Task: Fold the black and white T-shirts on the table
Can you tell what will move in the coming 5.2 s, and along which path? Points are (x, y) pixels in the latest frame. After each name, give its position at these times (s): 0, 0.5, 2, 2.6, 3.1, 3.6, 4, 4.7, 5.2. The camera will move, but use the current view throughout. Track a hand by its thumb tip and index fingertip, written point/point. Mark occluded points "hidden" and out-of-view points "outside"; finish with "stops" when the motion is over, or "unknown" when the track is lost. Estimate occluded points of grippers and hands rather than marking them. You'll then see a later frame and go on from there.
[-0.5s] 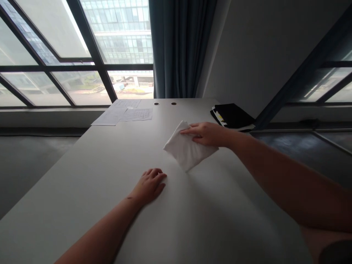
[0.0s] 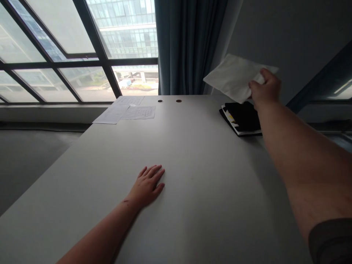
small white T-shirt: (227, 129) (248, 113) stops
left hand: (162, 185)/(166, 171) (161, 184)/(165, 171) (159, 163)/(152, 153) (157, 168)/(152, 157) stops

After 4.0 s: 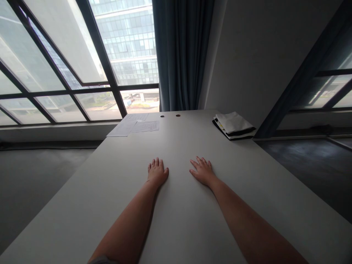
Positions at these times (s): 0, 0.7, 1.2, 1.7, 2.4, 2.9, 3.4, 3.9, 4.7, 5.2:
left hand: (166, 168)/(161, 160) (166, 169)/(161, 160) (166, 169)/(161, 160) (168, 161)/(163, 155) unknown

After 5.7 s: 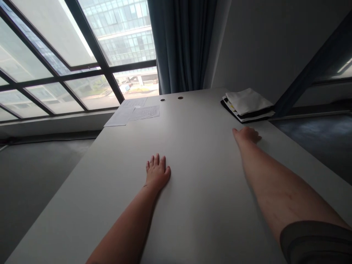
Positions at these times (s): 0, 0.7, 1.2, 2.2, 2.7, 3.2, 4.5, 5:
small white T-shirt: (249, 100) (249, 100) (243, 109) (185, 150) (175, 152) (152, 152) (93, 127) hidden
plain black T-shirt: (256, 113) (256, 113) (250, 123) (196, 155) stops
stack of folded white and black T-shirts: (249, 112) (248, 112) (245, 121) (205, 162) stops
left hand: (167, 167)/(163, 157) (165, 164)/(164, 157) (166, 163)/(164, 157) (166, 160)/(168, 159) (158, 160)/(158, 155) (120, 151)/(118, 148) (67, 93)/(63, 92) unknown

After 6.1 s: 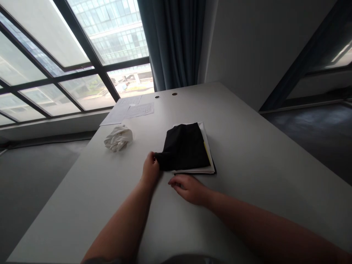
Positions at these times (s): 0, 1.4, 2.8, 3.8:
plain black T-shirt: (180, 148) (168, 150) (110, 123) (115, 140)
left hand: (157, 157)/(159, 157) (166, 160)/(167, 159) (99, 108)/(92, 111) (121, 146)/(115, 138)
right hand: (174, 186)/(167, 183) (176, 175)/(176, 171) (174, 179)/(172, 184) (170, 188)/(170, 190)

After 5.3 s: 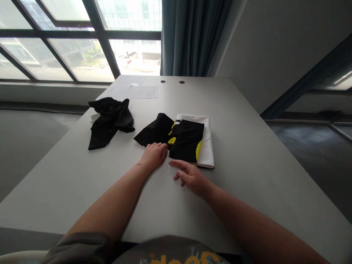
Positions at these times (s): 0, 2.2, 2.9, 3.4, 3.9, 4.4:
black T-shirt with yellow and white print: (173, 136) (94, 96) (101, 113) (99, 115) (110, 118) (121, 120)
left hand: (166, 151)/(169, 149) (105, 96)/(102, 92) (119, 125)/(112, 122) (102, 120)/(101, 118) unknown
right hand: (176, 173)/(170, 162) (178, 174)/(171, 175) (177, 175)/(171, 176) stops

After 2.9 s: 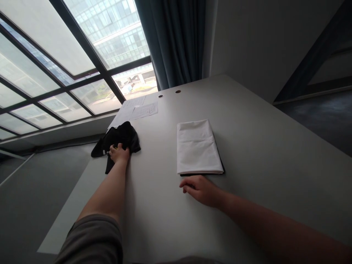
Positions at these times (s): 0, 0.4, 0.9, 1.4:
black T-shirt with yellow and white print: (111, 142) (109, 144) (118, 144) (127, 144)
left hand: (128, 147)/(122, 146) (113, 147)/(112, 145) unknown

